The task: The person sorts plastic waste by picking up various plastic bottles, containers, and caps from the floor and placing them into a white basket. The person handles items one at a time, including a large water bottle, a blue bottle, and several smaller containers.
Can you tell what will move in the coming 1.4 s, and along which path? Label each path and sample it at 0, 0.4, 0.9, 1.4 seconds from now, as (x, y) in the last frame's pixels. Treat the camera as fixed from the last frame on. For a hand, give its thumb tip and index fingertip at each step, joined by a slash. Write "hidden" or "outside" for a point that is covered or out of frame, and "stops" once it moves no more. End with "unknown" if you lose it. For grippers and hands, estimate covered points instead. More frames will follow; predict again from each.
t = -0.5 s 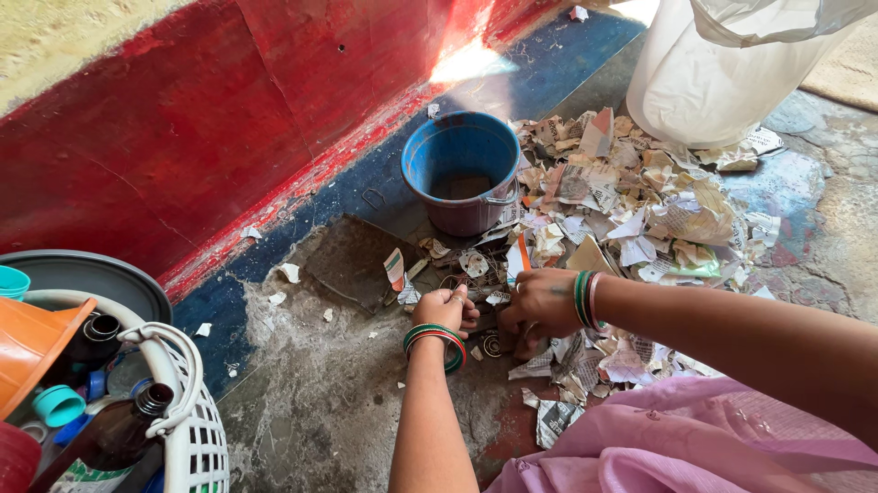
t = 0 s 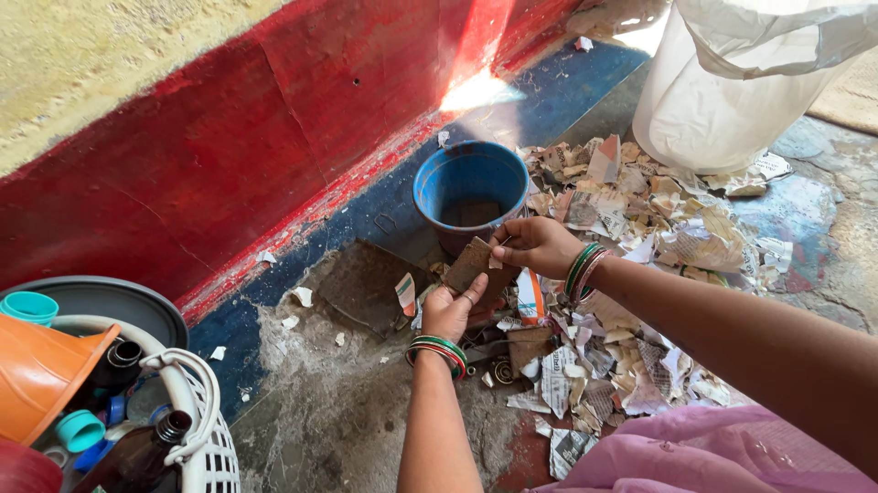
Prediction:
flat rusty brown scrap piece: (471, 266) (459, 221) (468, 208) (470, 213)
left hand: (478, 274)/(483, 275) (475, 229)/(466, 222) (465, 236)/(437, 217) (466, 231)/(439, 214)
right hand: (494, 253)/(490, 253) (485, 213)/(483, 206) (483, 200)/(488, 188) (483, 200)/(475, 190)

